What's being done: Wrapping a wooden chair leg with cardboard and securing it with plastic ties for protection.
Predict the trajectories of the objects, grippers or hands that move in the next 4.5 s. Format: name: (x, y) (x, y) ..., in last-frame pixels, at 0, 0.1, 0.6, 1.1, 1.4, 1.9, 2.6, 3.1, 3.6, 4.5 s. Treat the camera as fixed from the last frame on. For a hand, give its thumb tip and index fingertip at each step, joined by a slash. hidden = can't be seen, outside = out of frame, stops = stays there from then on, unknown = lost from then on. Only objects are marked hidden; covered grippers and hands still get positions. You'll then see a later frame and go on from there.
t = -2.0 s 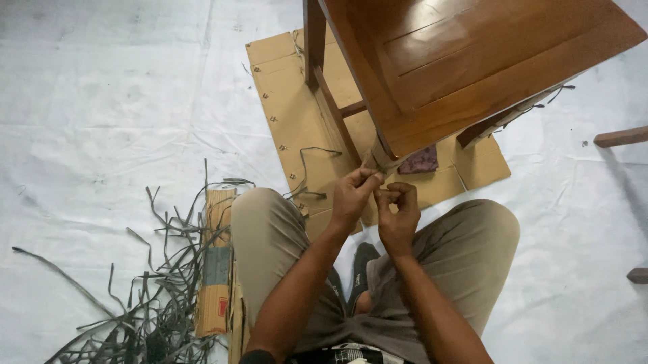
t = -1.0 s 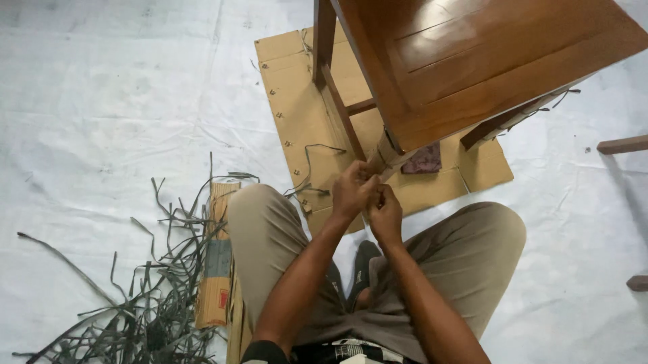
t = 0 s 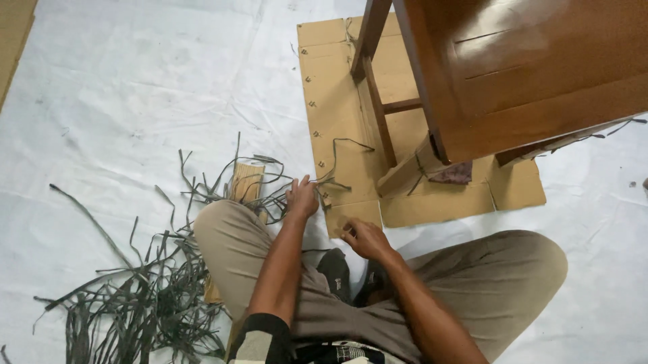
dark plastic tie: (335, 153) (334, 152) (354, 175) (410, 205) (444, 184) (440, 170) (421, 182) (415, 191) (414, 194) (404, 190)
left hand: (314, 196)/(317, 185) (315, 194)/(316, 184) (355, 202)/(362, 198) (376, 212)/(383, 205) (394, 170)/(402, 152) (393, 160)/(401, 154) (394, 175)/(393, 173) (398, 187)/(397, 183) (397, 196)/(400, 189) (385, 186)/(388, 186)
right hand: (344, 236)/(346, 231) (346, 235)/(346, 229) (370, 199)/(368, 198) (436, 199)/(435, 196) (457, 173)/(456, 167) (437, 168)/(434, 165) (425, 188)/(419, 188) (413, 189)/(411, 188) (411, 190)/(408, 192) (402, 195)/(397, 186)

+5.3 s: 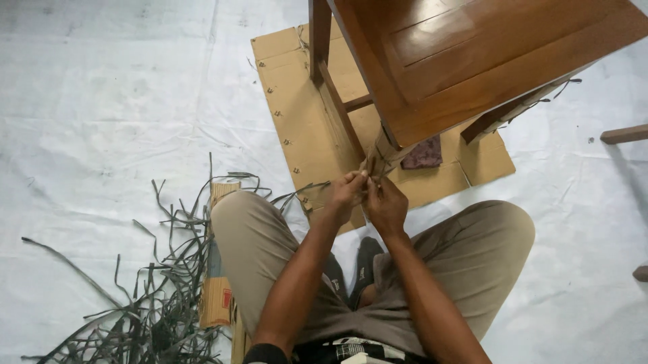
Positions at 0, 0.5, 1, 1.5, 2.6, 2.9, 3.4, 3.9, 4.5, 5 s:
right hand: (369, 180)/(368, 182) (373, 180)/(373, 179) (378, 184)/(377, 180) (385, 181)/(384, 178) (392, 183)/(385, 176) (391, 186)/(383, 177) (388, 188)/(385, 184) (379, 184)/(372, 175) (374, 180)/(375, 177) (379, 180)/(379, 179)

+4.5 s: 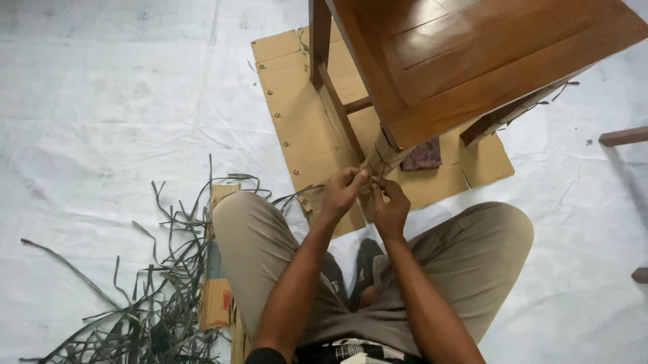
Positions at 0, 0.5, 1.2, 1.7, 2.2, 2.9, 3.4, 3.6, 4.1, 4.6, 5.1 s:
left hand: (366, 173)/(367, 178) (366, 177)/(365, 176) (368, 181)/(368, 180) (364, 179)/(366, 176) (363, 176)/(365, 173) (366, 173)/(366, 171) (372, 184)/(368, 178) (368, 179)/(366, 177) (371, 182)/(368, 177) (363, 193)/(356, 190) (331, 207)/(329, 202)
right hand: (373, 183)/(374, 180) (378, 183)/(378, 182) (373, 186)/(373, 178) (369, 184)/(369, 179) (373, 186)/(375, 186) (369, 194)/(373, 194) (372, 197)/(370, 194) (371, 199)/(369, 195) (372, 199)/(370, 196) (362, 210)/(362, 205) (334, 220)/(336, 215)

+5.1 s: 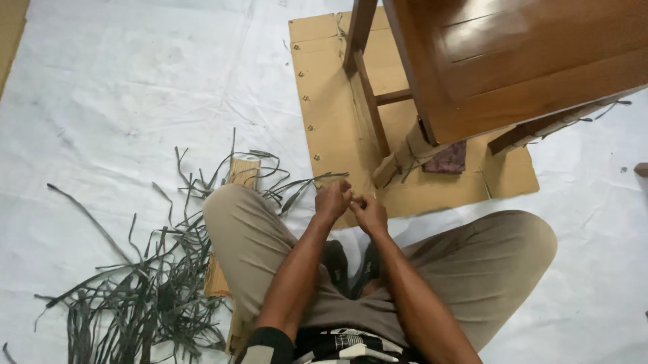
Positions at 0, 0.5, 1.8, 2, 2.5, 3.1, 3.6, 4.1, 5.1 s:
dark plastic tie: (268, 155) (271, 161) (357, 194) (360, 187) (365, 188) (418, 161) (403, 148) (386, 153) (384, 178)
left hand: (350, 192)/(349, 187) (300, 195)/(290, 187) (361, 213)/(358, 205) (360, 196)/(361, 192) (356, 180)/(354, 185) (370, 159)/(370, 156) (380, 155)/(393, 140) (367, 163)/(367, 162) (378, 175)/(376, 176)
right hand: (351, 205)/(354, 201) (321, 222)/(323, 218) (369, 186)/(366, 185) (368, 189)/(364, 191) (370, 197)/(373, 200) (458, 161)/(460, 164) (416, 153)/(419, 156) (419, 164)/(417, 169) (387, 177)/(387, 179)

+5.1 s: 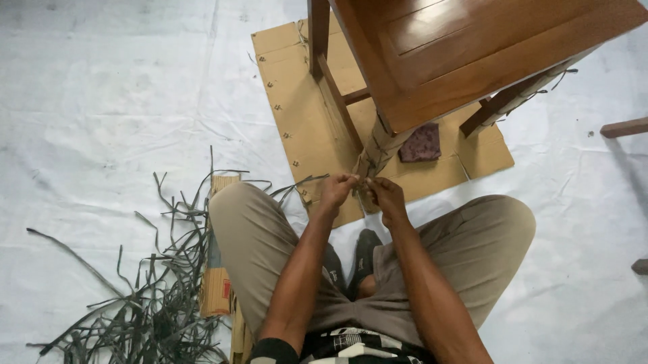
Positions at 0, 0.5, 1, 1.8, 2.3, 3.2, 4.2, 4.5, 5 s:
left hand: (358, 180)/(357, 181) (361, 183)/(358, 187) (360, 189)/(360, 187) (360, 194)/(363, 186) (357, 194)/(362, 187) (361, 177)/(362, 177) (364, 178)/(364, 177) (365, 189)/(364, 176) (366, 188)/(363, 181)

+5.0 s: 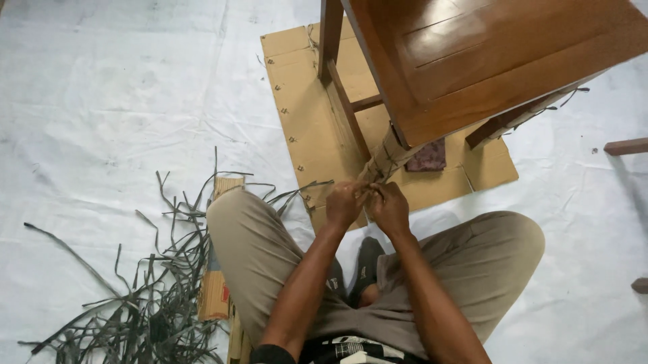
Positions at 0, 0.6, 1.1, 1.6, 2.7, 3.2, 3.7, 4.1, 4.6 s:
right hand: (377, 193)/(372, 186) (378, 192)/(373, 186) (376, 191)/(372, 187) (374, 190)/(378, 188) (386, 188)/(384, 186) (384, 188)/(383, 185) (385, 195)/(384, 194) (387, 192)/(386, 191) (389, 191)/(384, 188)

